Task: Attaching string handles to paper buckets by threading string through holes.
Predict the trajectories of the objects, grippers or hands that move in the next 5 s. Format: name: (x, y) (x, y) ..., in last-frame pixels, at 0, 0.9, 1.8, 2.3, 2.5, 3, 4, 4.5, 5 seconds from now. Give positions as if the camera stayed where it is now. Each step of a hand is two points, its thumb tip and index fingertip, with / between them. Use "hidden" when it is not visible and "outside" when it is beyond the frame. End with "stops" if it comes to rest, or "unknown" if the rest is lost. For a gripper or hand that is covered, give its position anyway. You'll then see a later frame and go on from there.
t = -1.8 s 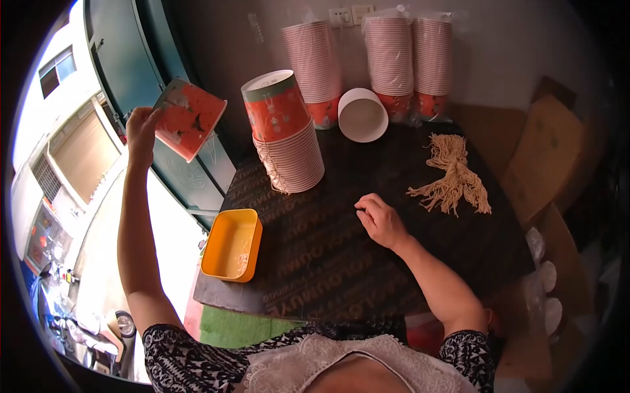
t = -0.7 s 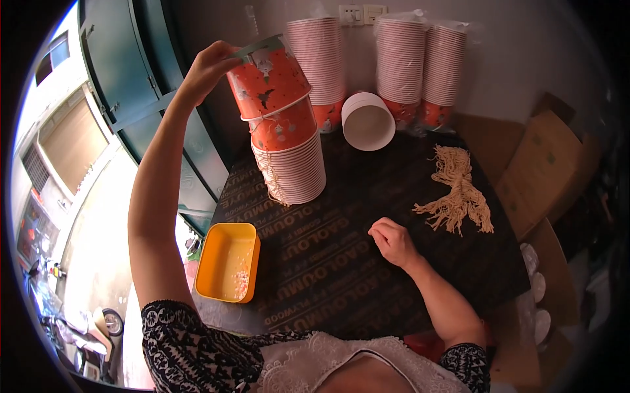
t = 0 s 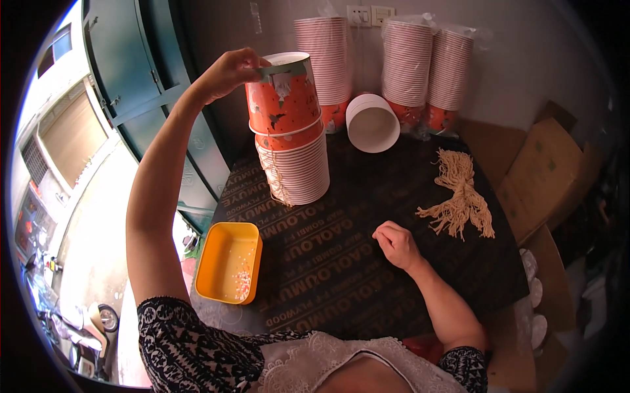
orange printed paper bucket: (374, 129) (374, 129) (374, 129) (374, 129) (374, 129) (381, 128) (380, 151) (369, 175) (377, 177)
short stack of nested paper buckets: (371, 114) (371, 114) (371, 114) (371, 114) (371, 114) (380, 116) (383, 136) (372, 152) (377, 154)
left hand: (260, 76)/(256, 71) (258, 82)/(256, 77) (262, 93)/(258, 86) (261, 93)/(259, 87) (259, 91)/(252, 83) (362, 122)/(356, 108) (339, 148)/(342, 149) (341, 180)/(343, 177) (349, 187)/(344, 191)
right hand: (380, 233)/(379, 235) (381, 233)/(379, 235) (381, 233)/(381, 236) (377, 236)/(377, 237) (373, 235)/(373, 237) (368, 240)/(370, 242) (365, 242)/(369, 245) (399, 208)/(404, 204) (409, 199)/(417, 192)

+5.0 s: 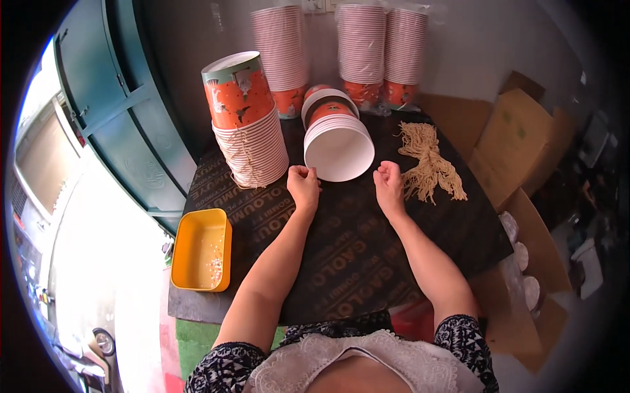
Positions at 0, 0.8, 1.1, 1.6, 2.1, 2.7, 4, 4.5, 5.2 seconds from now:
orange printed paper bucket: (339, 153) (341, 153) (339, 153) (347, 149) (350, 160) (348, 170) (354, 238) (297, 226) (297, 214)
left hand: (312, 167)/(307, 172) (312, 167)/(310, 169) (312, 169)/(308, 164) (303, 160)/(316, 152) (287, 157)/(314, 151) (290, 158)/(314, 157) (368, 260)/(369, 239) (322, 253)/(302, 252) (326, 255)/(333, 239)
right hand: (373, 171)/(381, 164) (371, 158)/(378, 159) (368, 160)/(372, 154) (370, 167)/(366, 166) (378, 177)/(374, 177) (377, 178)/(370, 178) (371, 193)/(365, 203) (452, 166)/(451, 169) (426, 197)/(430, 195)

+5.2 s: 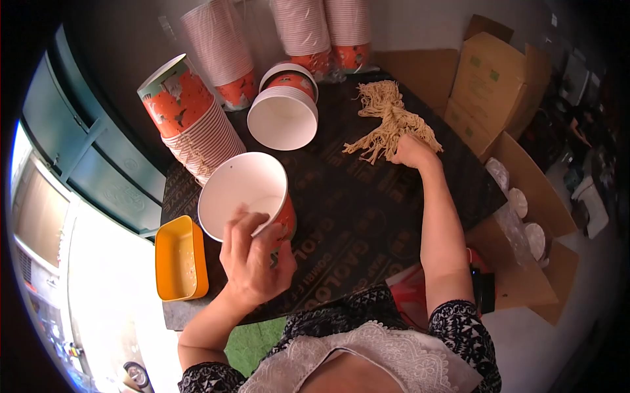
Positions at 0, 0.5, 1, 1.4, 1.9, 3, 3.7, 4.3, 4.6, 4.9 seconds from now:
orange printed paper bucket: (248, 203) (249, 182) (250, 182) (250, 182) (250, 182) (250, 182) (250, 182) (250, 182) (252, 194) (252, 202)
bundle of beige strings: (393, 121) (393, 121) (393, 121) (393, 121) (379, 129) (411, 125) stops
single beige string: hidden (349, 182) (303, 208) (316, 221) (329, 212) (344, 191) (351, 199) (361, 193) (364, 191) (366, 198)
left hand: (281, 241)/(278, 224) (271, 205)/(267, 189) (301, 229)/(294, 213) (313, 232)/(306, 217) (311, 234)/(307, 234) (298, 230)/(296, 237) (291, 220)/(289, 233) (243, 213)/(232, 194) (262, 224)/(257, 221) (265, 232)/(261, 222)
right hand: (399, 156)/(403, 153) (352, 186)/(352, 185) (314, 206)/(314, 211) (319, 213)/(317, 224) (342, 168)/(345, 155) (285, 215)/(282, 213) (297, 224)/(299, 224) (303, 206)/(309, 207) (308, 220)/(316, 220) (310, 228)/(317, 228)

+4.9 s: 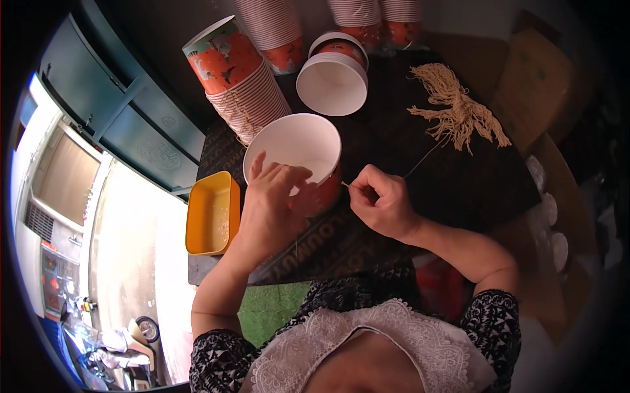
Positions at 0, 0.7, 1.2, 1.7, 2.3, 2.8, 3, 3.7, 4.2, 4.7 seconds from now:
left hand: (307, 191)/(305, 180) (332, 199)/(335, 189) (297, 159)/(304, 154) (313, 171)/(322, 164) (318, 177)/(327, 169) (322, 175)/(321, 172) (318, 175)/(317, 173) (326, 174)/(315, 179) (327, 164)/(327, 168) (325, 162)/(326, 168)
right hand: (353, 193)/(360, 194) (348, 198)/(353, 203) (345, 190)/(352, 192) (342, 186)/(348, 187) (338, 182)/(344, 183) (341, 178)/(344, 169) (345, 180)/(337, 162) (339, 178)/(339, 177) (338, 173)/(340, 172) (334, 167)/(332, 166)

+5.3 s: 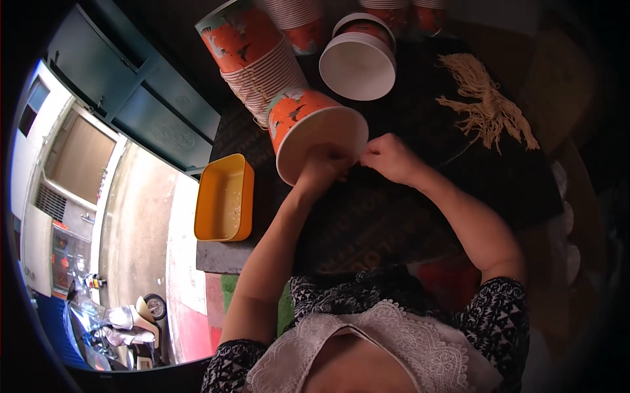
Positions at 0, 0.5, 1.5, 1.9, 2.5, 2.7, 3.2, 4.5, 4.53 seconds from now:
single beige string: (443, 164) (433, 153) (357, 188) stops
right hand: (362, 160)/(367, 162) (353, 157)/(355, 163) (363, 148)/(356, 138) (357, 150)/(357, 147) (358, 159)/(358, 155) (356, 158)/(353, 153) (360, 149)/(352, 140) (362, 154)/(356, 148) (362, 154)/(356, 148)

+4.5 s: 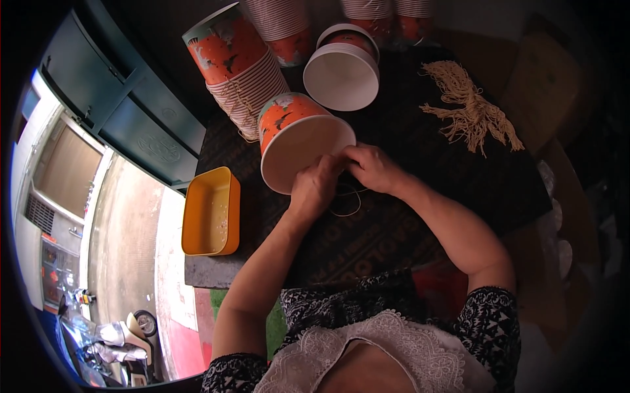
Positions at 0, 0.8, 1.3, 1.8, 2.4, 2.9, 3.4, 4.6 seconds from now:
single beige string: (345, 199) (344, 197) (346, 196) (346, 196) (346, 198) (357, 193) stops
left hand: (338, 168)/(334, 165) (323, 166)/(321, 166) (333, 167)/(332, 167) (334, 169)/(333, 165) (335, 168)/(335, 165) (333, 163)/(333, 162) (331, 156)/(332, 161) (332, 170)/(332, 163)

